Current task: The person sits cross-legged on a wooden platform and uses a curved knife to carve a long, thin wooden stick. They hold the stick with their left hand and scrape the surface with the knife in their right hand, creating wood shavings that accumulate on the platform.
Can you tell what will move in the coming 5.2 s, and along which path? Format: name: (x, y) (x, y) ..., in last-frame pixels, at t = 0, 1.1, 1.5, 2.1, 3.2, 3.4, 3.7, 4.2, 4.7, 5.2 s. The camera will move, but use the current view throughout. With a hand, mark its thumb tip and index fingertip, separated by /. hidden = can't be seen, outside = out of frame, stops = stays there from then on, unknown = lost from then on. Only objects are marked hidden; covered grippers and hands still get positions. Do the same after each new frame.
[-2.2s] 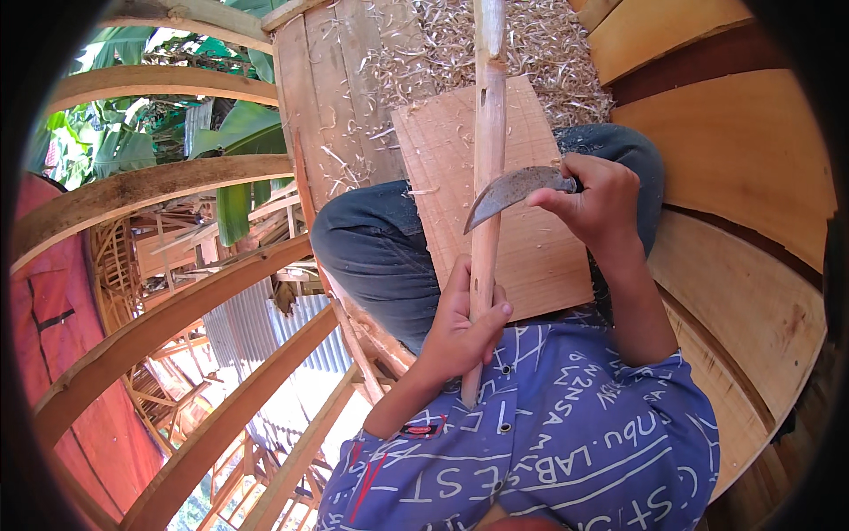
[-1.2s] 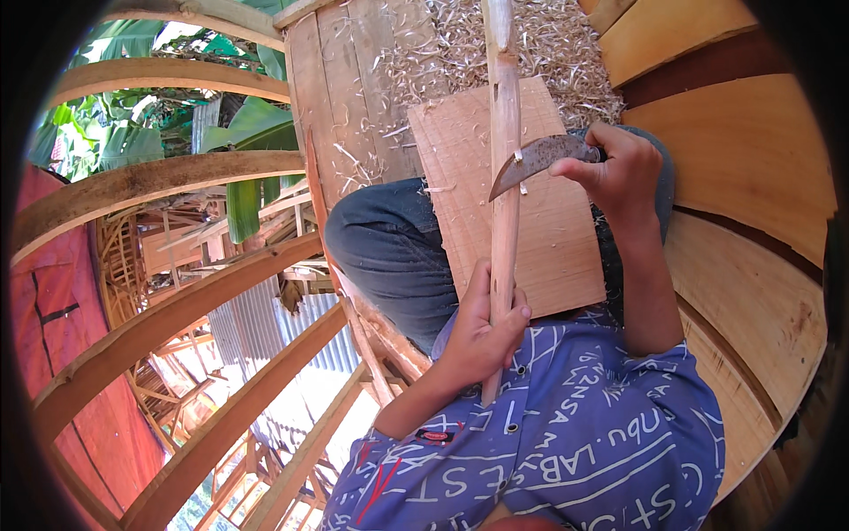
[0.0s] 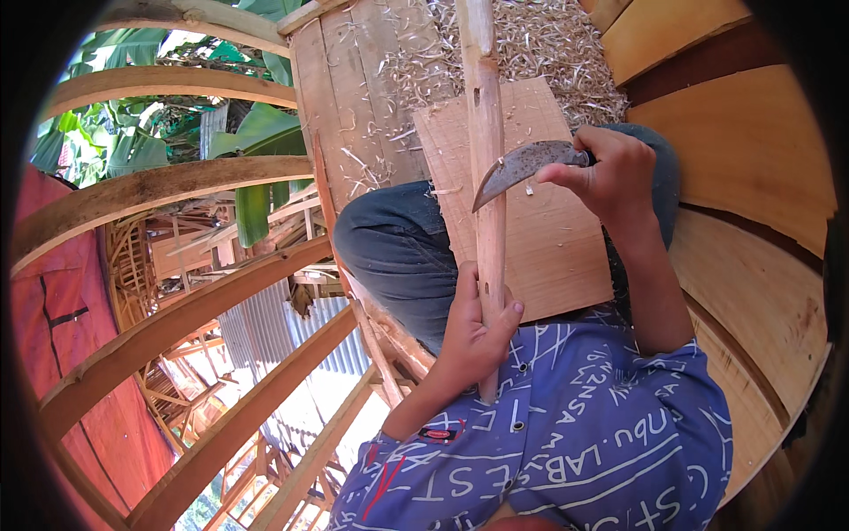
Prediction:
long wooden stick with holes: (488, 153) (480, 161) (499, 175) (491, 156) (547, 154) (507, 151) (494, 148) (506, 143) (499, 157) (492, 160)
curved knife: (536, 157) (590, 56) (529, 143) (534, 99) (590, 46) (644, 50) (528, 179) (544, 148) (631, 61) (523, 188)
left hand: (519, 304)/(500, 277) (523, 316)/(504, 297) (528, 318)/(508, 292) (516, 308)/(501, 281) (543, 325)/(529, 316) (526, 316)/(512, 308) (518, 292)/(505, 291) (526, 302)/(515, 296) (521, 305)/(511, 306) (512, 296)/(507, 305)
right hand: (530, 180)/(591, 163) (596, 87)/(615, 121) (530, 164)/(584, 151) (543, 118)/(577, 138) (597, 78)/(628, 108) (641, 76)/(655, 113) (529, 202)/(580, 188) (538, 171)/(597, 158) (626, 84)/(641, 117) (518, 212)/(582, 188)

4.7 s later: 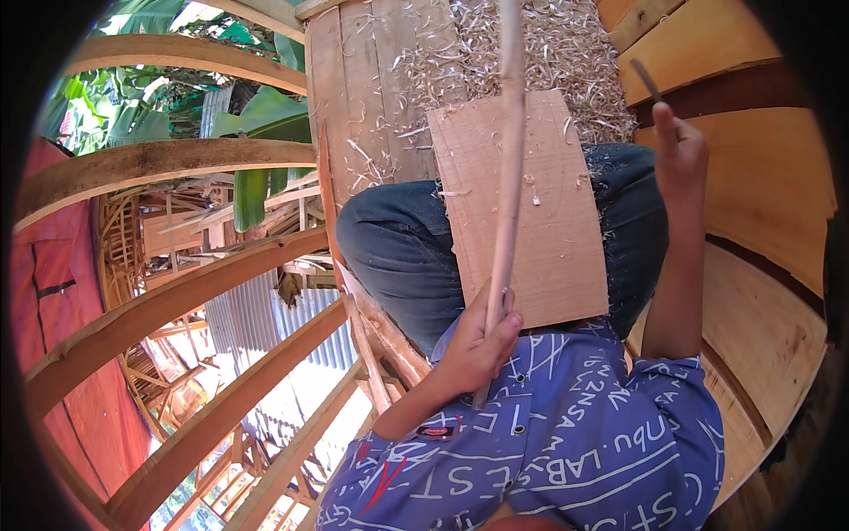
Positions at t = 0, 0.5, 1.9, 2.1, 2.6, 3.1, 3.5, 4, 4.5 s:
long wooden stick with holes: (511, 166) (504, 168) (523, 189) (523, 184) (522, 175) (556, 178) (529, 185) (547, 182) (562, 175)
curved knife: (649, 84) (532, 198) (563, 157) (570, 144) (648, 86) (590, 105) (547, 146) (582, 101) (597, 98)
left hand: (520, 315)/(509, 315) (513, 306)/(507, 314) (528, 306)/(503, 299) (529, 311)/(504, 303) (526, 316)/(509, 311) (542, 306)/(529, 299) (524, 303)/(517, 295) (518, 283)/(524, 295) (526, 283)/(532, 294)
right hand: (642, 106)/(651, 139) (526, 222)/(589, 204) (558, 182)/(609, 176) (564, 166)/(618, 164) (644, 107)/(654, 144) (582, 119)/(625, 136) (552, 153)/(594, 157) (574, 126)/(596, 140) (593, 124)/(611, 141)

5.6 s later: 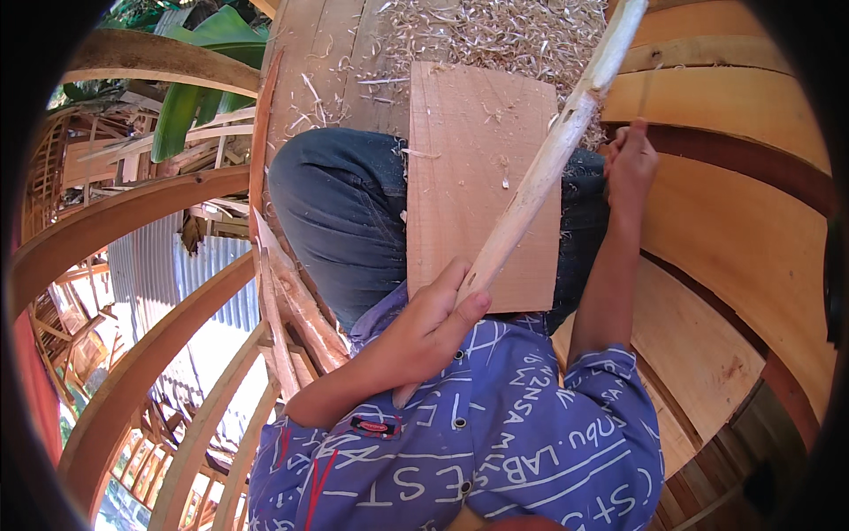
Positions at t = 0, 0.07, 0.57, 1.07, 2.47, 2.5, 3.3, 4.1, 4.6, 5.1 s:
long wooden stick with holes: (540, 182) (549, 188) (512, 161) (555, 178) (470, 186) (472, 186) (470, 193) (463, 187) stops
curved knife: (645, 100) (695, 125) (587, 161) (619, 171) (568, 131) (582, 118) (539, 136) (534, 126) (538, 129) (513, 131)
left hand: (486, 288)/(477, 296) (495, 293)/(483, 300) (492, 266)/(470, 240) (510, 290)/(490, 246) (460, 252)/(434, 246) (460, 255)/(434, 249) (459, 255)/(436, 251) (449, 244)/(439, 245) (447, 239)/(443, 240) (445, 237)/(441, 244)
right hand: (644, 125)/(622, 148) (664, 133)/(638, 151) (576, 167)/(565, 191) (545, 201)/(551, 224) (569, 146)/(603, 171) (583, 144)/(611, 171) (532, 170)/(569, 193) (534, 141)/(566, 155) (529, 149)/(561, 160) (535, 142)/(564, 145)

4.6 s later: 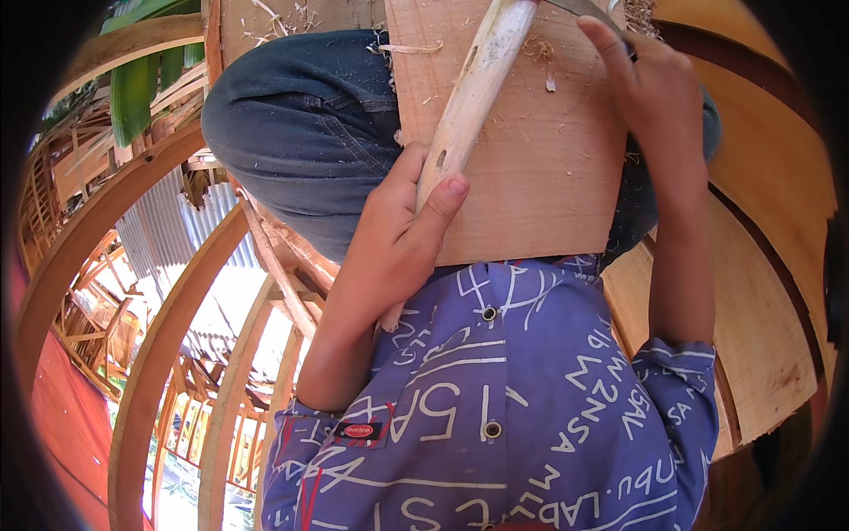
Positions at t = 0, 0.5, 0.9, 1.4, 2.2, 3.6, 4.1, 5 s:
long wooden stick with holes: (480, 82) (488, 82) (499, 73) (474, 50) (444, 57) (451, 71) (447, 66) (438, 70)
curved knife: (586, 9) (548, 12) (632, 28) (585, 5) (499, 93) outside (499, 9) outside
left hand: (466, 166)/(461, 162) (463, 164)/(458, 170) (480, 161)/(470, 162) (465, 195)/(438, 158) (394, 222)/(382, 201) (397, 230)/(398, 179) (404, 224)/(405, 162) (408, 213)/(392, 198)
right hand: (579, 34)/(619, 55) (584, 26)/(619, 36) (598, 11)/(624, 26) (604, 64)/(594, 52) (549, 141)/(552, 132) (556, 15)/(594, 40) (530, 41)/(566, 36) (560, 27)/(589, 50)

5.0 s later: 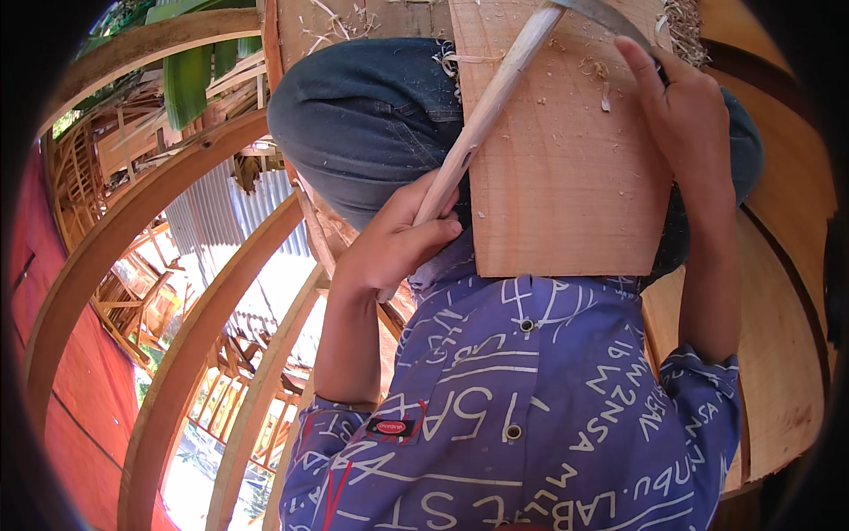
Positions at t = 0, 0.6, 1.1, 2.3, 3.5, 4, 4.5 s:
long wooden stick with holes: (501, 86) (484, 99) (504, 83) (509, 72) (500, 89) (508, 74) (495, 78)
curved knife: (610, 19) (536, 63) (617, 5) (544, 36) (543, 58) (579, 9) (604, 11)
left hand: (467, 222)/(453, 205) (453, 223)/(439, 207) (459, 223)/(445, 211) (437, 225)/(436, 216) (449, 225)/(449, 214) stops
right hand: (616, 51)/(643, 73) (564, 92)/(604, 89) (621, 26)/(649, 44) (572, 52)/(620, 69) (560, 82)/(619, 98) (595, 33)/(647, 67) (631, 21)/(674, 57)

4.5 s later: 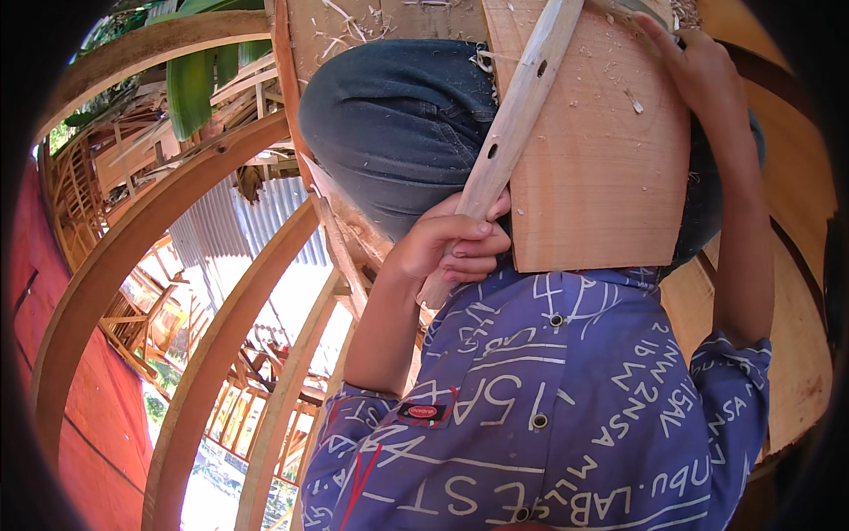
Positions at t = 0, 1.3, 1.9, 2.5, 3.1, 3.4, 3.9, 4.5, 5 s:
long wooden stick with holes: (532, 82) (541, 94) (544, 105) (548, 95) (535, 110) (544, 96) (528, 117) (525, 94) (525, 100)
curved knife: (621, 16) (712, 1) (602, 77) (637, 39) (565, 72) (603, 17) (558, 87) (562, 47) (568, 55)
left hand: (489, 227)/(487, 216) (496, 246)/(508, 236) (503, 249)/(499, 243) (509, 250)/(496, 243) (511, 251)/(498, 243) (509, 246)/(508, 236) (494, 243)/(491, 236) stops
right hand: (649, 27)/(686, 60) (703, 28)/(725, 55) (616, 101)/(660, 135) (649, 76)/(681, 104) (578, 93)/(637, 105) (608, 45)/(657, 70) (579, 107)/(633, 113) (577, 64)/(630, 66) (586, 75)/(633, 94)

